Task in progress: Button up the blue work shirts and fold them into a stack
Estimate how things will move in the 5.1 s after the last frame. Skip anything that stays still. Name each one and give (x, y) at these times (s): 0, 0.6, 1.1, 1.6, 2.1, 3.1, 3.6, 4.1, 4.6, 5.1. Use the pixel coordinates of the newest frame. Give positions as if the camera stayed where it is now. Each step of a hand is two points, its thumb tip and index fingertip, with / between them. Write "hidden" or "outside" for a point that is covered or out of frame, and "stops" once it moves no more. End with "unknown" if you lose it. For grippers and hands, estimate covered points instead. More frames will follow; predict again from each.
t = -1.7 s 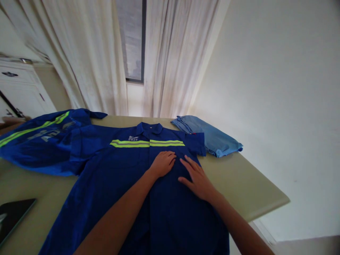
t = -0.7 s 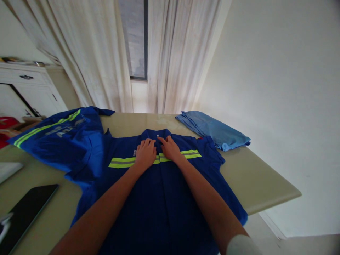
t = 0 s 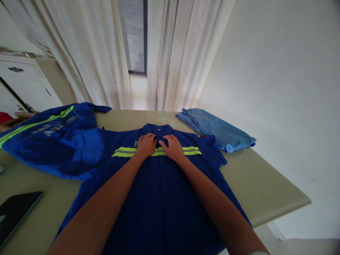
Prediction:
dark blue short-sleeved work shirt with reflective stripe: (161, 183) (158, 179) (160, 177) (158, 178) (159, 179) (160, 178) (160, 178) (160, 178) (159, 177) (151, 171)
left hand: (155, 140)/(156, 136) (153, 151)/(154, 143) (151, 151)/(157, 146) (154, 149)/(159, 148) (158, 146)/(157, 149) (157, 144)/(158, 145) (157, 143)/(158, 145) (157, 142)/(158, 145) (157, 144)/(159, 143) (156, 139)/(153, 144)
right hand: (161, 142)/(162, 138) (156, 148)/(159, 143) (162, 151)/(161, 149) (161, 150)/(159, 150) (159, 150)/(159, 151) (159, 149)/(158, 149) (159, 150)/(158, 148) (160, 148)/(158, 148) (157, 152)/(159, 151) (155, 159)/(154, 154)

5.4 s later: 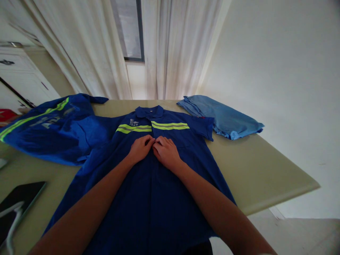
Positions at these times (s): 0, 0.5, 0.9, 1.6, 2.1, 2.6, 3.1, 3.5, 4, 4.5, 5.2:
dark blue short-sleeved work shirt with reflective stripe: (152, 162) (153, 161) (151, 158) (153, 157) (155, 156) (151, 154) (152, 153) (153, 154) stops
left hand: (154, 139)/(154, 145) (157, 135)/(157, 140) (157, 132)/(154, 138) (159, 141)/(151, 148) (161, 138)/(154, 146) (156, 131)/(149, 142) (168, 145)/(158, 155) (165, 140)/(160, 154) (164, 140)/(159, 153) (167, 150)/(159, 160) (165, 167)/(167, 165)
right hand: (154, 148)/(153, 149) (158, 145)/(158, 146) (153, 159)/(154, 154) (155, 149)/(155, 151) (159, 148)/(160, 146) (154, 174)/(158, 170) (159, 168)/(159, 167) (159, 167)/(160, 165) (159, 167)/(158, 165) (161, 163)/(160, 164) (163, 163)/(164, 155)

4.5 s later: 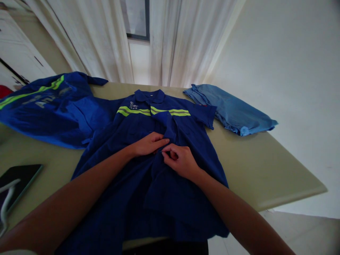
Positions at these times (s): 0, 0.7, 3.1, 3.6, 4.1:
dark blue short-sleeved work shirt with reflective stripe: (156, 145) (155, 147) (158, 160) stops
left hand: (171, 142)/(163, 150) (168, 159)/(170, 156) outside outside outside
right hand: (164, 154)/(163, 155) (167, 155)/(168, 146) unknown

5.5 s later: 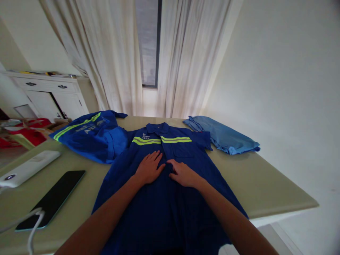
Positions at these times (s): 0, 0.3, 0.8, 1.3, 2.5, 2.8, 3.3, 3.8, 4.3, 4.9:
left hand: (164, 164)/(163, 154) (167, 162)/(166, 154) (162, 153)/(168, 148) (168, 158)/(169, 157) (162, 143)/(163, 145) stops
right hand: (172, 174)/(168, 162) (176, 157)/(174, 146) (170, 152)/(172, 150) (179, 149)/(177, 152) (166, 143)/(166, 143) stops

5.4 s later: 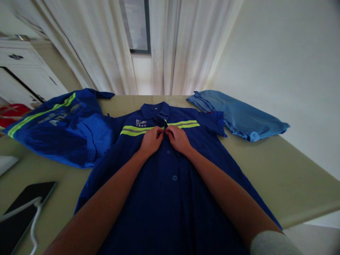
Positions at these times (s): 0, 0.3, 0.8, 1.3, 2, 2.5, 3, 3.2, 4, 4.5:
dark blue short-sleeved work shirt with reflective stripe: (172, 167) (171, 166) (171, 166) (172, 166) (172, 166) (171, 166) (171, 166) (171, 165) (167, 157) (169, 161)
left hand: (162, 133)/(163, 132) (162, 134)/(162, 132) (164, 133)/(163, 130) (163, 133)/(162, 129) (162, 133)/(162, 129) (162, 133)/(163, 129) (162, 132)/(163, 130) (161, 132)/(163, 130) (164, 131)/(167, 124) (166, 149)/(167, 146)
right hand: (168, 132)/(165, 133) (167, 132)/(164, 133) (166, 133)/(164, 132) (165, 135)/(163, 130) (166, 133)/(163, 132) (163, 136)/(164, 132) (163, 133)/(164, 132) (163, 135)/(166, 134) (174, 146)/(176, 140) (175, 141)/(173, 141)

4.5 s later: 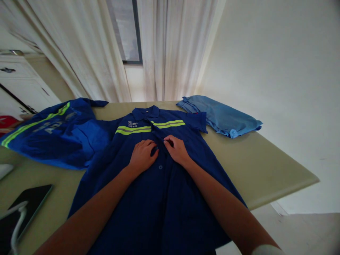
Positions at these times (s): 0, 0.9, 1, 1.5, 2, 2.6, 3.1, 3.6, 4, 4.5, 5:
dark blue short-sleeved work shirt with reflective stripe: (160, 161) (161, 162) (161, 162) (161, 163) (162, 163) (161, 163) (161, 163) (160, 163) (160, 163) (160, 163) (153, 152)
left hand: (157, 151)/(158, 148) (157, 148)/(159, 147) (157, 146)/(158, 147) (156, 148)/(158, 147) (156, 148)/(157, 149) (156, 147)/(158, 147) (158, 147)/(157, 143) (156, 145)/(155, 141) (156, 145)/(155, 142) (155, 146)/(160, 142) (152, 135)/(153, 135)
right hand: (165, 143)/(163, 143) (166, 148)/(159, 146) (168, 148)/(159, 146) (161, 147)/(159, 147) (161, 148)/(159, 147) (161, 147)/(159, 147) (161, 147)/(159, 147) (159, 148)/(157, 147) (160, 150)/(159, 147) (160, 148)/(161, 146) (157, 149)/(160, 144)

